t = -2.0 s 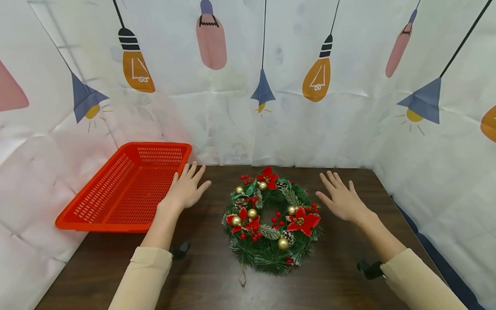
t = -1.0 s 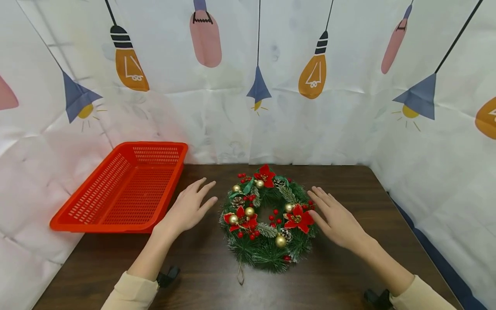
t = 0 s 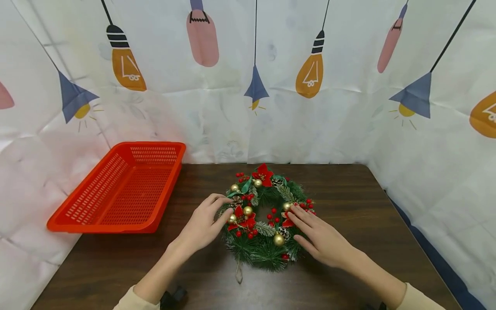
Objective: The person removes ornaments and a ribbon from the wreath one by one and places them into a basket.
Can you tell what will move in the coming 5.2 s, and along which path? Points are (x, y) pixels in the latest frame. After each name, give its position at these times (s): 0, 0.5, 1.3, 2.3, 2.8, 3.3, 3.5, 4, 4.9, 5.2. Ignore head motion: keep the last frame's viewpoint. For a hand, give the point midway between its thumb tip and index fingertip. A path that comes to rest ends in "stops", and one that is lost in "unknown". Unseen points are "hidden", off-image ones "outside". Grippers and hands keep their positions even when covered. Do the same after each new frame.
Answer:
gold ball ornament: (279, 239) (279, 239) (279, 239) (280, 239) (281, 238) (281, 237) (280, 238) (280, 238) (281, 230) (276, 219)
left hand: (225, 209) (243, 225) (273, 246) (274, 245) (277, 243) (278, 243) (277, 243) (276, 242) (276, 233) (272, 222)

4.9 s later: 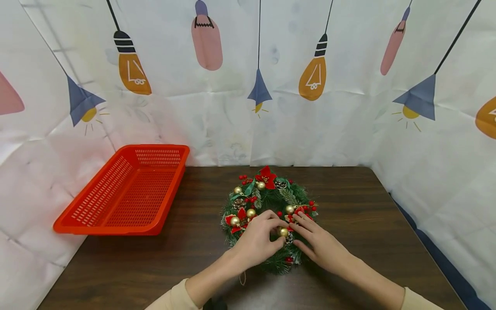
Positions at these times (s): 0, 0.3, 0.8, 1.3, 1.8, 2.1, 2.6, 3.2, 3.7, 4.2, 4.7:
gold ball ornament: (284, 232) (280, 222) (276, 211) (273, 206) (270, 204) (267, 205) (266, 204) (265, 201) (247, 187) (224, 177) (211, 175)
left hand: (280, 235) (276, 224) (272, 213) (269, 208) (266, 206) (264, 205) (262, 206) (260, 202) (241, 188) (217, 177) (202, 175)

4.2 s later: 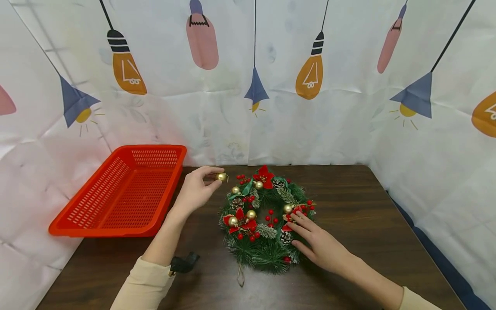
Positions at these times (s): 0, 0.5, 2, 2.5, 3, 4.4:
gold ball ornament: (222, 177) (208, 175) (164, 185) (156, 188) (152, 190) hidden
left hand: (214, 177) (199, 176) (155, 184) (146, 186) (142, 190) (139, 193)

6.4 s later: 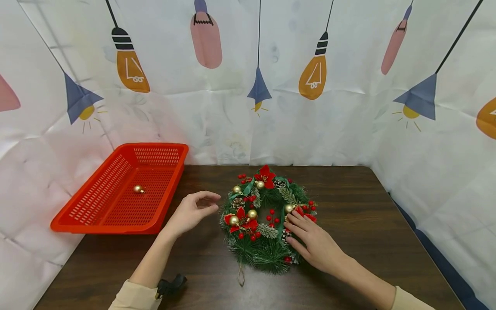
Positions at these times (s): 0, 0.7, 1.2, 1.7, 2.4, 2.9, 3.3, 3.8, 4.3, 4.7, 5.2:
gold ball ornament: (234, 220) (234, 220) (234, 220) (235, 221) (235, 221) (239, 220) (245, 220) (252, 220) (256, 220) (256, 219) (256, 224)
left hand: (211, 206) (221, 220) (224, 220) (228, 223) (228, 225) (234, 223) (240, 224) (247, 223) (250, 223) stops

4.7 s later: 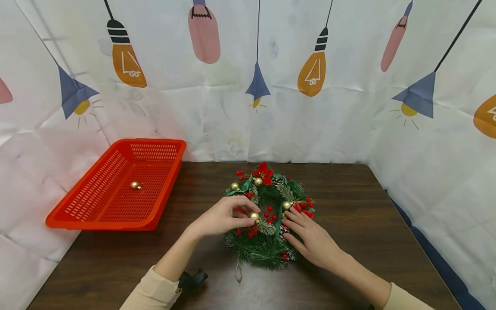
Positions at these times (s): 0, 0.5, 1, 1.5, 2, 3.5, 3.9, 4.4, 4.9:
gold ball ornament: (254, 216) (254, 221) (253, 218) (249, 212) (247, 213) (251, 218) (253, 222) (258, 229) (261, 226)
left hand: (249, 220) (248, 224) (249, 221) (246, 216) (243, 218) (247, 222) (248, 228) (254, 234) (256, 231)

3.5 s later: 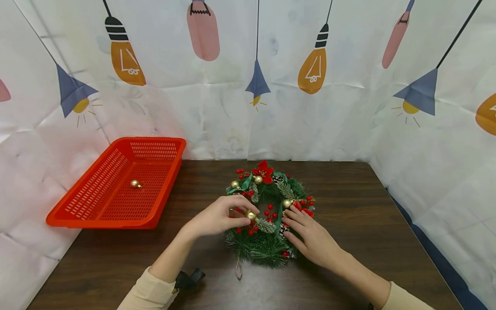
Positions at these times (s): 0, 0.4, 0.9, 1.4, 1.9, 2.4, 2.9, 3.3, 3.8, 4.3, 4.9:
gold ball ornament: (251, 216) (253, 221) (258, 227) (261, 225) (258, 212) (262, 220) (262, 219) (257, 215) (243, 208) (229, 201) (211, 196)
left hand: (247, 221) (248, 226) (254, 233) (256, 229) (254, 216) (258, 224) (258, 222) (252, 218) (239, 211) (223, 204) (205, 198)

